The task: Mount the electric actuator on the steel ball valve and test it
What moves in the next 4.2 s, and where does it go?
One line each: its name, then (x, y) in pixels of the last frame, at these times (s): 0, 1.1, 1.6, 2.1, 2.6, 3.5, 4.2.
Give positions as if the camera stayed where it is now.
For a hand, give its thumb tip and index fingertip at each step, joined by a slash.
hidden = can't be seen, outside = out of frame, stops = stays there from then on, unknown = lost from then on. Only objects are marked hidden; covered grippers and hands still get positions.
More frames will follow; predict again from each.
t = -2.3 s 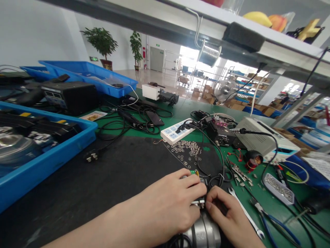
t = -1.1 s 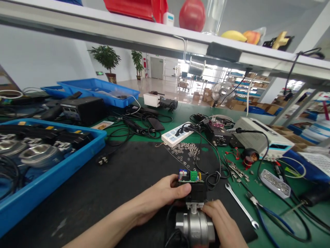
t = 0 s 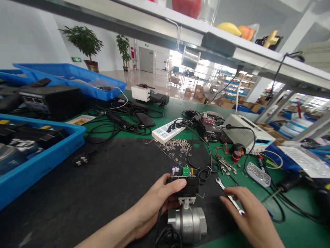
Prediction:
silver open-end wrench: (230, 197) hidden hidden (212, 203) (213, 203) (209, 196) (202, 195)
left hand: (185, 180)/(185, 179) (184, 183)/(184, 180) (184, 183)/(184, 180) (184, 184)/(183, 180) (184, 183)/(184, 182) (179, 181)/(172, 185) (200, 183)/(198, 184)

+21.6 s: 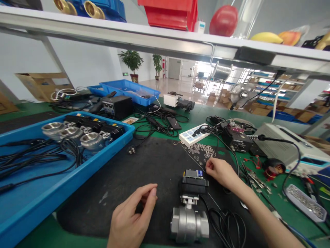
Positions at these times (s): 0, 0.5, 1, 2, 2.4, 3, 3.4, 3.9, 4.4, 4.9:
small steel nut: hidden hidden hidden hidden hidden hidden hidden (211, 181) (198, 232) (194, 204)

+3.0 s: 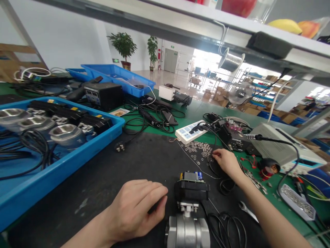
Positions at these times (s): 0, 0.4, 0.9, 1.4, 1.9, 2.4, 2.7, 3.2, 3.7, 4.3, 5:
small steel nut: hidden hidden (213, 186) outside (193, 211) hidden hidden hidden hidden hidden hidden
left hand: (163, 196)/(169, 194) (161, 195)/(167, 192) (171, 207)/(178, 197) (184, 242)/(193, 242) (182, 224)/(181, 228) (184, 232)/(186, 223) (185, 230)/(188, 221) (179, 232)/(189, 222) (179, 229)/(192, 220) (178, 231)/(189, 220) outside/(181, 225)
right hand: (212, 155)/(215, 154) (212, 156)/(215, 155) (216, 187)/(212, 187) (202, 247)/(196, 241) (195, 215)/(197, 217) (193, 213)/(197, 218) (194, 213)/(198, 222) (197, 213)/(195, 219) (195, 213)/(195, 219) stops

